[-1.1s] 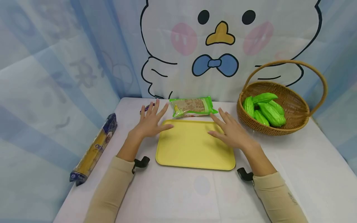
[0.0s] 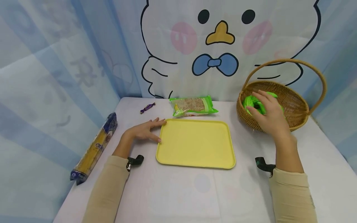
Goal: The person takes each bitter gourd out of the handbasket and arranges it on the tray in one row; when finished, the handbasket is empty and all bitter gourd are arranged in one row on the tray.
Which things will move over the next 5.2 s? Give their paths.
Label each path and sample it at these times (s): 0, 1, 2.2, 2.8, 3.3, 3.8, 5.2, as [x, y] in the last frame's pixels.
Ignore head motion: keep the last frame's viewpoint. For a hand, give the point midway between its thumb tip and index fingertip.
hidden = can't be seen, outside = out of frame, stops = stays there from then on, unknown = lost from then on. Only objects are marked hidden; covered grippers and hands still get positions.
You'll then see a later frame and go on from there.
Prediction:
green bitter gourd: [271, 113] [271, 113] [270, 113] [267, 98] [244, 98] [223, 106] [181, 135]
right hand: [249, 101] [262, 104] [264, 108] [264, 95] [244, 97] [224, 108] [179, 135]

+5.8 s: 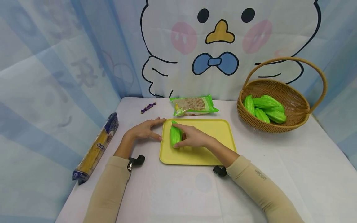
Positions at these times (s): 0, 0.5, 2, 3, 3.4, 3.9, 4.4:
right hand: [174, 134] [172, 134] [169, 134] [196, 109] [215, 101] [242, 92] [256, 90]

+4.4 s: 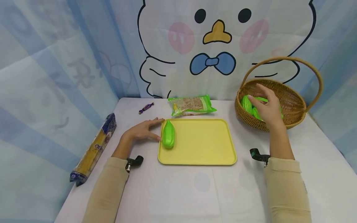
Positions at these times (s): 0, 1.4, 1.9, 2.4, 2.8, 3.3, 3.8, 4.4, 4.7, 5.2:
green bitter gourd: [261, 101] [260, 102] [260, 102] [261, 99] [259, 94] [245, 92] [227, 103] [213, 112] [205, 120] [197, 128]
right hand: [253, 89] [255, 100] [255, 102] [257, 98] [257, 92] [245, 93] [227, 103] [211, 115] [202, 119] [196, 129]

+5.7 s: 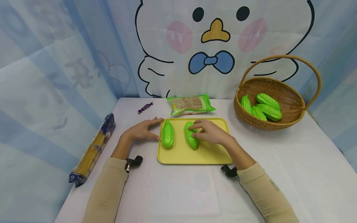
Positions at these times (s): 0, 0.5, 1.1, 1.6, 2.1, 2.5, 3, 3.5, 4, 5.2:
green bitter gourd: [191, 135] [188, 134] [182, 134] stops
right hand: [191, 132] [188, 130] [183, 130] [182, 130] [181, 131] [181, 131] [184, 124] [200, 109] [231, 94] [263, 92]

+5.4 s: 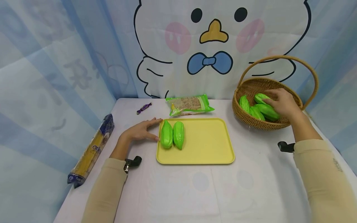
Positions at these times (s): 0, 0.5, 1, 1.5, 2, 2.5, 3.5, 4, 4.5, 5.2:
green bitter gourd: [267, 112] [267, 112] [268, 112] [268, 113] [267, 114] [268, 113] [264, 100] [252, 96] [229, 104] [210, 112]
right hand: [263, 95] [263, 103] [264, 107] [265, 108] [262, 109] [260, 109] [259, 96] [250, 94] [230, 103] [211, 111]

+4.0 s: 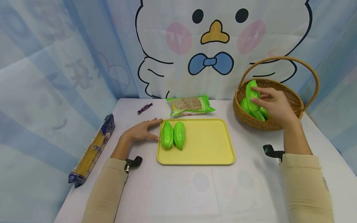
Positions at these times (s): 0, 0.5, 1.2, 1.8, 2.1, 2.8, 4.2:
green bitter gourd: [253, 97] [230, 104] [212, 112] [201, 118] [195, 125] [192, 133] [191, 135]
right hand: [250, 95] [230, 104] [212, 111] [200, 119] [195, 124] [191, 130] [192, 133]

